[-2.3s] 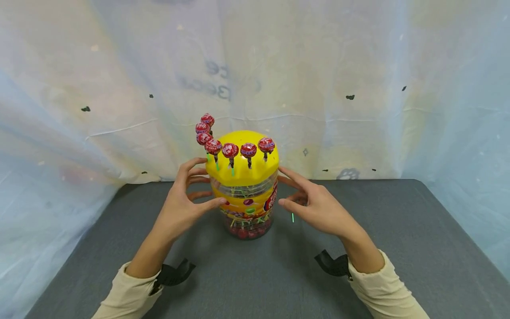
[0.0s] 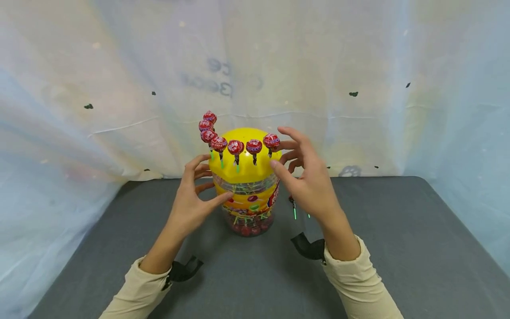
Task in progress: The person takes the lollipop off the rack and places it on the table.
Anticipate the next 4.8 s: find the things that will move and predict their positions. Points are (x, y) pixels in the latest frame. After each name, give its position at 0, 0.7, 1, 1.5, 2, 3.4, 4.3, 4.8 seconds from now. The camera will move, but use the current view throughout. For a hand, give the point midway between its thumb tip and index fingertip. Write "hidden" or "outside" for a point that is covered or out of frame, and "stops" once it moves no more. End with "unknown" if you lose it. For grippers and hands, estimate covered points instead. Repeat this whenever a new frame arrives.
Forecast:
red lollipop with yellow stick: (272, 144) (270, 142) (269, 142) (278, 137) (285, 136) (298, 170) (314, 166) (318, 165)
right hand: (271, 148) (267, 147) (267, 145) (273, 141) (278, 141) (292, 175) (309, 170) (313, 169)

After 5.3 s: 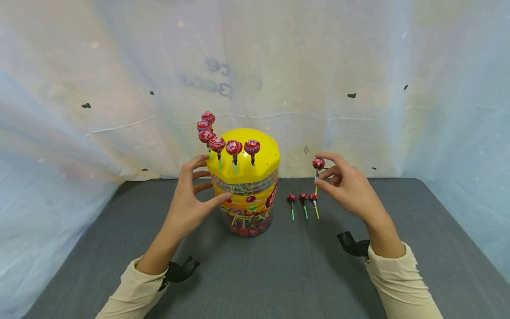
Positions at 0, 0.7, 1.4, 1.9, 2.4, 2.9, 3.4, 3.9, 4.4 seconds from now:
red lollipop with yellow stick: (318, 167) (320, 169) (324, 180) (325, 189) (324, 199) stops
right hand: (313, 169) (317, 173) (320, 182) (321, 191) (320, 201) stops

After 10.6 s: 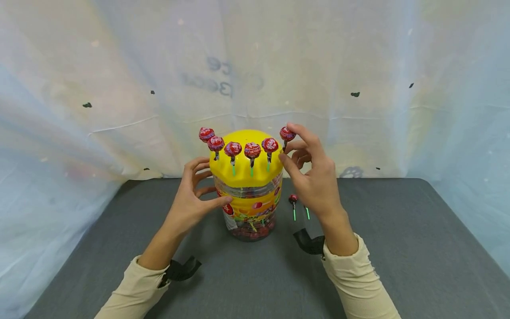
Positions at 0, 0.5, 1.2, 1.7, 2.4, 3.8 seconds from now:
red lollipop with yellow stick: (287, 136) (287, 137) (288, 141) (286, 149) (319, 164) (342, 181)
right hand: (281, 142) (281, 144) (281, 148) (281, 156) (314, 169) (338, 185)

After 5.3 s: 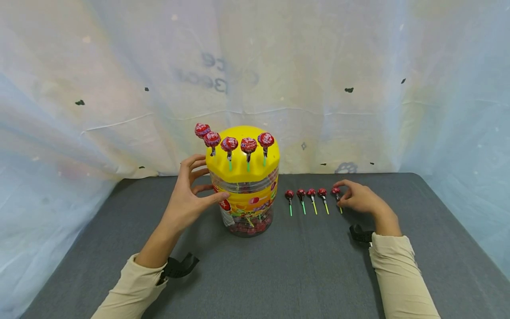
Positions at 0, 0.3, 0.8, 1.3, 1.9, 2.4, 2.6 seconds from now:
right hand: (333, 196) (331, 196) (330, 196) (331, 196) (296, 181) (276, 187) (276, 187)

